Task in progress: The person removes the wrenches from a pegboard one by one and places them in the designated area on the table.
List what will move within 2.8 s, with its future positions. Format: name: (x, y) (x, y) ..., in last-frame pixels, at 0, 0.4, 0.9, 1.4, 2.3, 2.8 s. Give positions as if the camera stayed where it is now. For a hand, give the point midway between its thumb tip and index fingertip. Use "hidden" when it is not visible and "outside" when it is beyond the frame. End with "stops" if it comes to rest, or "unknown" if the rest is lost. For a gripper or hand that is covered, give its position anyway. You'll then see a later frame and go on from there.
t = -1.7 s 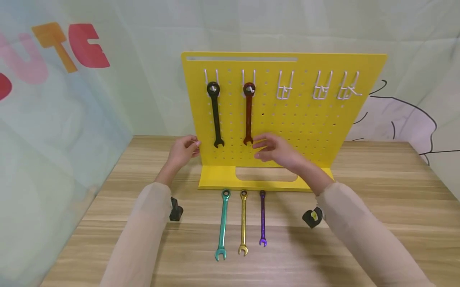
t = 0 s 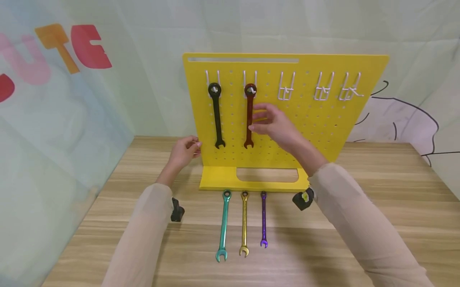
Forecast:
red combination wrench: (250, 116) (250, 118) (251, 121) (254, 123) (256, 125) (257, 126)

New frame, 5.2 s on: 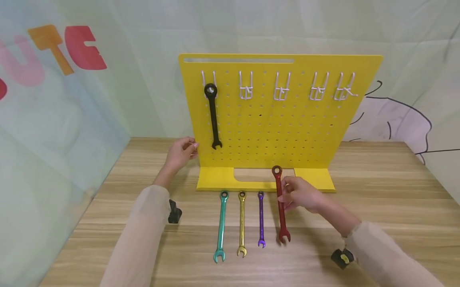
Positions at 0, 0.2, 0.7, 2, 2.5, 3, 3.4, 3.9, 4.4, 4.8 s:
red combination wrench: (280, 204) (281, 212) (283, 222) (283, 229) stops
right hand: (270, 194) (270, 201) (271, 212) (273, 217) (273, 210) (269, 195) (265, 187) (261, 177) (255, 170) (249, 164)

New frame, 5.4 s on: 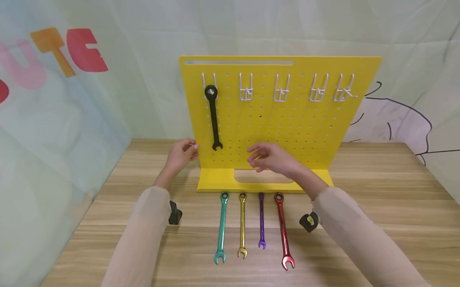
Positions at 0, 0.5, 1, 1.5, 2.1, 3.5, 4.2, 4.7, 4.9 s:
right hand: (240, 158) (230, 149) (218, 141) (212, 132) stops

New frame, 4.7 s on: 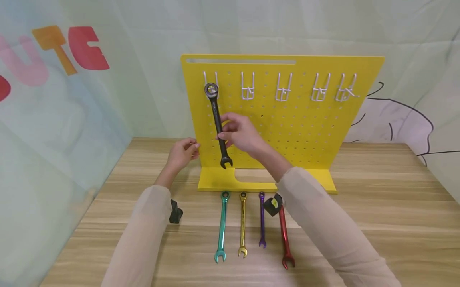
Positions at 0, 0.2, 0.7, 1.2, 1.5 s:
right hand: (209, 130) (210, 131) (213, 132) (217, 135) (217, 136)

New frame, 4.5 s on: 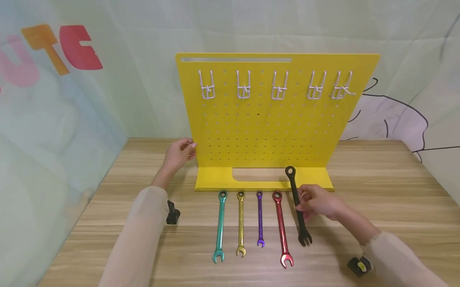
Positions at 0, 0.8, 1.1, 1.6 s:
black combination wrench: (298, 206) (307, 229) stops
right hand: (287, 202) (295, 225) stops

